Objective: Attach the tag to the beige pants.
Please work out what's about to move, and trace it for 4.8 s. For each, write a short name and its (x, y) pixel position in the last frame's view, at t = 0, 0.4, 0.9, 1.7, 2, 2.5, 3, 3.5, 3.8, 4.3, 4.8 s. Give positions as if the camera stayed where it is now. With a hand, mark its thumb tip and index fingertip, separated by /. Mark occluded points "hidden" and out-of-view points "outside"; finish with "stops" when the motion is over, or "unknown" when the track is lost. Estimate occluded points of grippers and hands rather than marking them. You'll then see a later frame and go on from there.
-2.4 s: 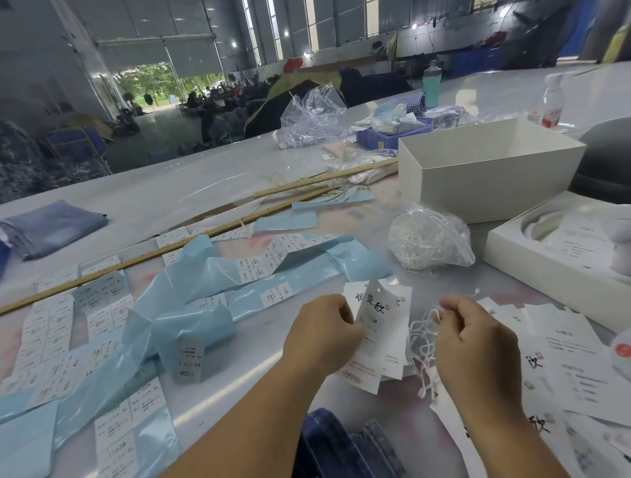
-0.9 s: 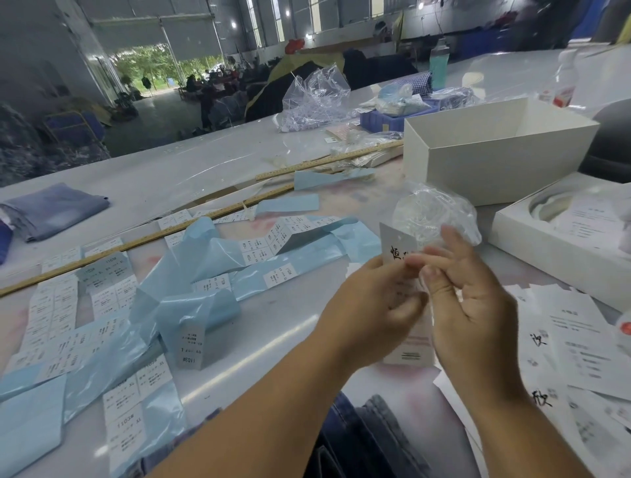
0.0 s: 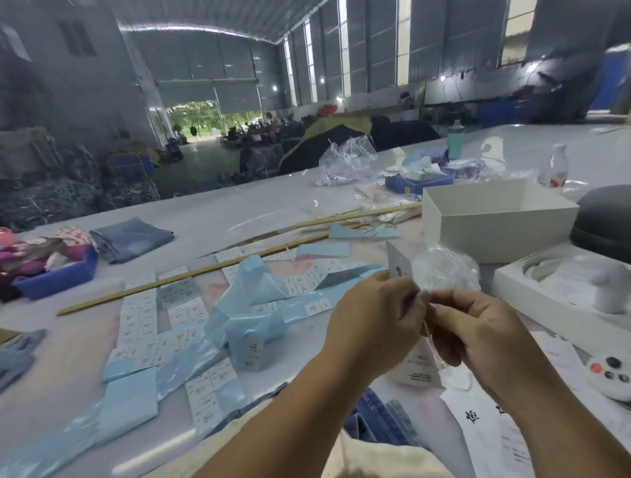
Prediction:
white paper hang tag: (414, 340) (373, 457) outside outside outside outside outside outside hidden outside outside
beige pants: (335, 455) (335, 455) (335, 455) (335, 455) (335, 455) (335, 455) (335, 455) (335, 455) (335, 455) outside outside
left hand: (425, 290)/(423, 306) (389, 417)/(382, 427) outside outside outside outside unknown
right hand: (427, 304)/(413, 306) (396, 375)/(370, 410) outside outside outside outside outside outside outside outside outside

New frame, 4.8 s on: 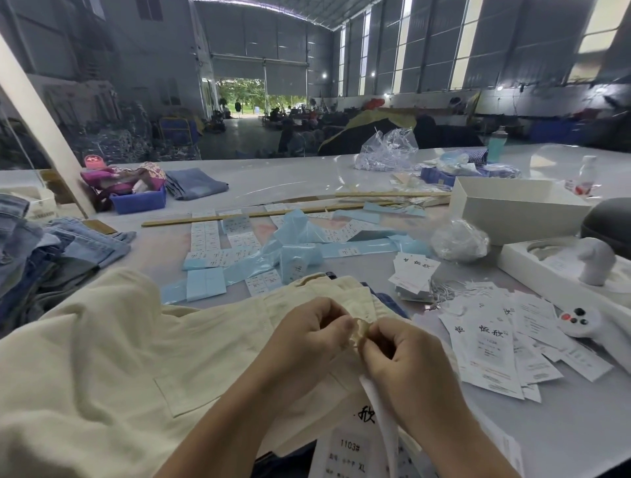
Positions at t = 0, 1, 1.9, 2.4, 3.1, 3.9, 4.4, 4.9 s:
white paper hang tag: (383, 424) (377, 412) (383, 424) (380, 412) (391, 418) (385, 426) (359, 431) (394, 412)
white tag string: hidden (363, 334) (378, 338) (371, 335) (370, 333) (368, 330) (362, 343) (377, 338)
left hand: (350, 319)/(355, 331) (321, 309)/(335, 322) (369, 329)/(375, 335) (370, 330)/(375, 338) (351, 321)/(360, 335) (368, 339)/(377, 347) (361, 360)/(364, 367) (343, 324)/(348, 327)
right hand: (361, 338)/(372, 362) (387, 356)/(371, 337) (382, 355)/(371, 334) (376, 344)/(376, 307) (375, 359)/(368, 341) (363, 320)/(355, 333) (354, 335)/(352, 344) (383, 324)/(388, 324)

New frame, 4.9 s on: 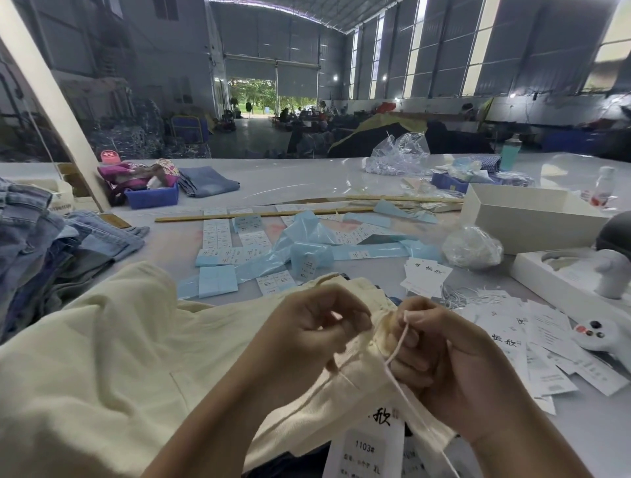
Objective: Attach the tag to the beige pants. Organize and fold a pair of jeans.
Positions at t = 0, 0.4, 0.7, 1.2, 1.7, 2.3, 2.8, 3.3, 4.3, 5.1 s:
white paper hang tag: (416, 416) (420, 407) (414, 404) (415, 408) (410, 413) (405, 418) (385, 414) (362, 365) hidden hidden
white tag string: (399, 342) (388, 308) (383, 314) (386, 314) (385, 314) (382, 328) (387, 332) hidden hidden hidden
blue jeans with camouflage pocket flap: (25, 235) (25, 235) (25, 235) (25, 235) (25, 235) (25, 235) (25, 235) (25, 235) (25, 235) outside
left hand: (364, 326)/(371, 330) (366, 306)/(393, 303) (392, 307)/(381, 310) (378, 318)/(393, 309) (380, 316)/(392, 318) (382, 318)/(390, 323) (394, 334)/(385, 320) (327, 282)/(311, 273) outside outside
right hand: (406, 328)/(410, 328) (394, 307)/(391, 310) (388, 311)/(382, 315) (388, 315)/(386, 315) (394, 320)/(385, 320) (387, 323)/(377, 319) (391, 335)/(396, 351) (323, 318)/(323, 315) outside outside

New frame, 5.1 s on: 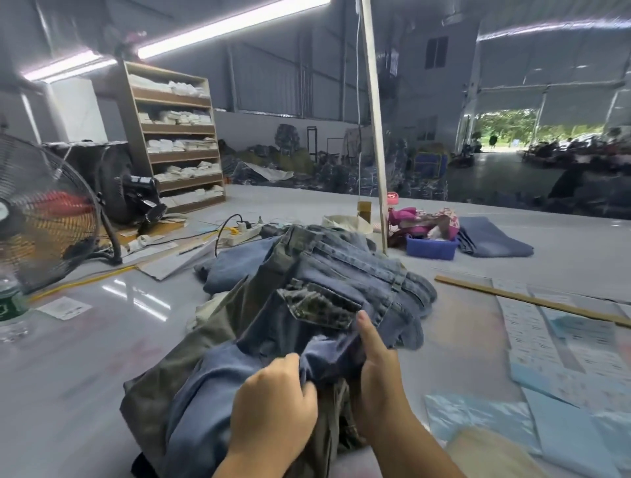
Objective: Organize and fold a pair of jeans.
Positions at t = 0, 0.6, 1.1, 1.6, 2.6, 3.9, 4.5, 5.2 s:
blue jeans with camouflage pocket flap: (306, 340) outside hidden hidden hidden hidden hidden hidden
left hand: (308, 374)/(298, 377) outside unknown
right hand: (352, 314)/(351, 316) outside unknown

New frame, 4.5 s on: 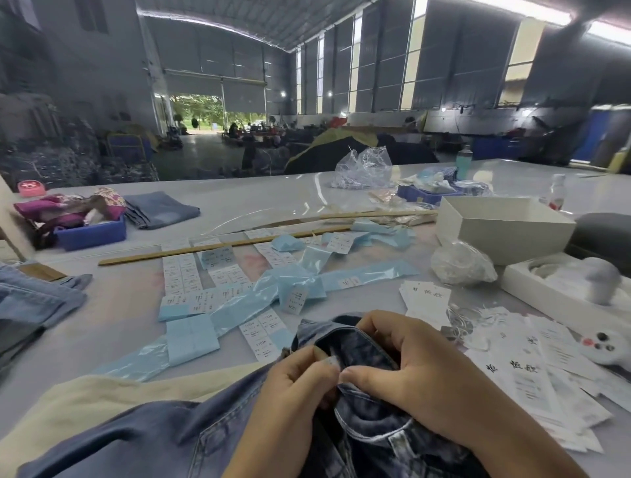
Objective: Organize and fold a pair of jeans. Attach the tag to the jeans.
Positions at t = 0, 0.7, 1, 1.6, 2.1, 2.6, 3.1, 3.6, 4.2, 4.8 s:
blue jeans with camouflage pocket flap: (296, 424) (280, 449) (276, 463) (242, 477) (282, 477) outside (282, 474) (290, 440) (351, 364) (351, 364)
left hand: (345, 379)/(333, 389) (350, 378)/(344, 399) (374, 449)/(358, 420) (411, 383)/(394, 399) (361, 398)/(343, 391) (348, 394)/(346, 412) (330, 376)/(325, 397) (416, 348)/(406, 361) (385, 287)/(393, 290) (288, 295)/(282, 294)
right hand: (336, 375)/(346, 353) (363, 413)/(355, 345) (377, 440)/(357, 325) (394, 404)/(393, 332) (383, 400)/(358, 394) (389, 398)/(350, 390) (389, 400)/(363, 397) (421, 368)/(420, 367) (351, 220)/(348, 225) (317, 339)/(321, 343)

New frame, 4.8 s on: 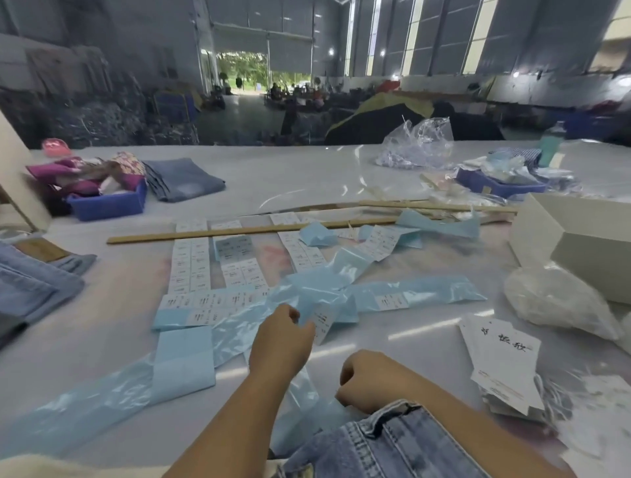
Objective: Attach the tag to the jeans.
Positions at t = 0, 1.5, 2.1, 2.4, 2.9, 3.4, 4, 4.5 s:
light blue label strip: (392, 296) (392, 296) (392, 296) (370, 298) (371, 311) (361, 315) (345, 326) (329, 326)
left hand: (308, 321)/(301, 317) (332, 360)/(322, 357) (346, 360)/(332, 353) (326, 352)/(331, 345) (325, 339)/(316, 345) (324, 349)/(328, 324) (331, 337)/(312, 339) (320, 327)/(319, 341)
right hand: (341, 396)/(345, 395) (359, 343)/(347, 304) (357, 343)/(338, 332) (361, 334)/(358, 303) (341, 337)/(348, 324) (343, 345)/(322, 335) (342, 334)/(339, 334) (322, 329)/(313, 309)

